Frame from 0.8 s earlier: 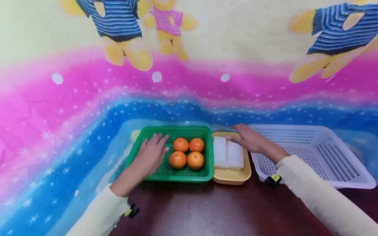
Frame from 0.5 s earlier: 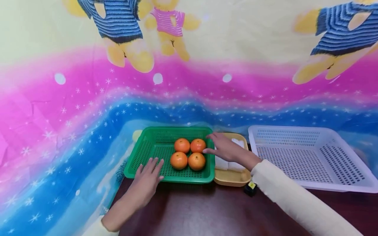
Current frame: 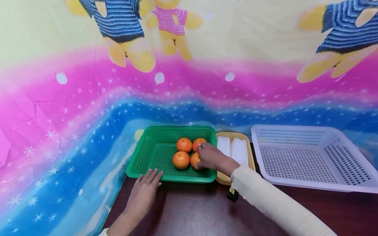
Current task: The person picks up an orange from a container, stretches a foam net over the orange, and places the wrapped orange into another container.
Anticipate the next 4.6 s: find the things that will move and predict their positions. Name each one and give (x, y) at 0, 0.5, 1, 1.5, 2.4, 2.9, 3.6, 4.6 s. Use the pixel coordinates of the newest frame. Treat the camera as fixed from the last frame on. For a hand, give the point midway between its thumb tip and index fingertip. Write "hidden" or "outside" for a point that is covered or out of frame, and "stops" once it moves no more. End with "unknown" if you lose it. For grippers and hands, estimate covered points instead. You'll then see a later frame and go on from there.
orange: (197, 161) (197, 162) (196, 163) (195, 161) (207, 151) (221, 152) (233, 166) (236, 196)
left hand: (162, 179) (161, 178) (161, 177) (161, 177) (162, 175) (166, 172) (226, 165) (237, 196)
right hand: (197, 158) (195, 160) (196, 163) (194, 162) (204, 151) (219, 152) (231, 167) (238, 198)

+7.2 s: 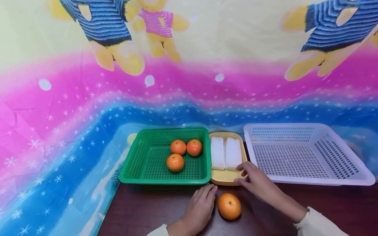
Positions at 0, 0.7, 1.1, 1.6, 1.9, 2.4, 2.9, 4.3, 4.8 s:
white foam net: (233, 153) (233, 153) (233, 153) (228, 152) (228, 153) (228, 150) (229, 140) (233, 164) (231, 172)
left hand: (219, 194) (231, 203) (232, 205) (232, 205) (232, 205) (232, 206) (232, 205) (232, 204) (231, 195)
right hand: (238, 176) (235, 163) (229, 160) (233, 155) (236, 146) (237, 151) (239, 139) (241, 167) (238, 174)

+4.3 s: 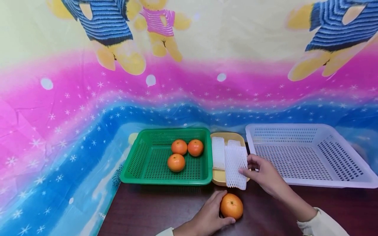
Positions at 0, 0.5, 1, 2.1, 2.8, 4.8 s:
white foam net: (236, 167) (234, 176) (239, 173) (229, 185) (228, 195) (230, 207)
left hand: (233, 205) (232, 196) (229, 190) (232, 181) (229, 188) (217, 196)
right hand: (243, 169) (239, 175) (242, 172) (237, 182) (234, 194) (248, 197)

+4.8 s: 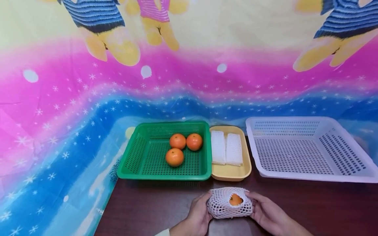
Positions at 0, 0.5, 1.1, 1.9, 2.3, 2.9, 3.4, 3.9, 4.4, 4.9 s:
orange: (232, 203) (233, 202) (234, 199) (233, 196) (236, 194) (239, 191) (242, 187) (244, 183) (270, 143) (276, 135)
white foam net: (229, 203) (231, 202) (233, 199) (233, 196) (235, 195) (238, 193) (242, 189) (244, 185) (269, 142) (273, 134)
left hand: (216, 192) (220, 195) (224, 189) unknown
right hand: (247, 193) (242, 194) (243, 191) (245, 184) (246, 184) (242, 189) (246, 184) (249, 180) (270, 144) (278, 135)

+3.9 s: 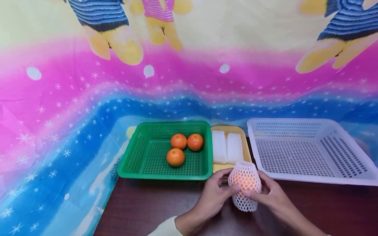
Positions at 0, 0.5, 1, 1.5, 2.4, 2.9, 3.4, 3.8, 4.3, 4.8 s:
orange: (245, 184) (271, 144) (277, 136) (274, 140) (272, 140) (271, 141) (274, 140) stops
white foam net: (245, 186) (270, 143) (274, 135) (270, 140) (269, 140) (268, 140) (272, 140) (277, 140) stops
left hand: (242, 177) (255, 172) (277, 176) (275, 175) (275, 183) (271, 176) (200, 171) (156, 172) (151, 176) (152, 175)
right hand: (250, 180) (271, 145) (278, 137) (276, 138) (275, 140) (273, 142) (248, 136) (195, 153) (175, 158) (173, 162)

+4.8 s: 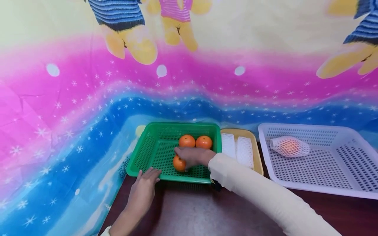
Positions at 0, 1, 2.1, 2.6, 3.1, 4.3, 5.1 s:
orange: (181, 163) (195, 151) (234, 173) (242, 195) (243, 208) stops
left hand: (160, 176) (169, 168) (235, 171) (243, 194) (244, 205) stops
right hand: (181, 163) (194, 152) (237, 173) (245, 196) (246, 208) (244, 206) (232, 149)

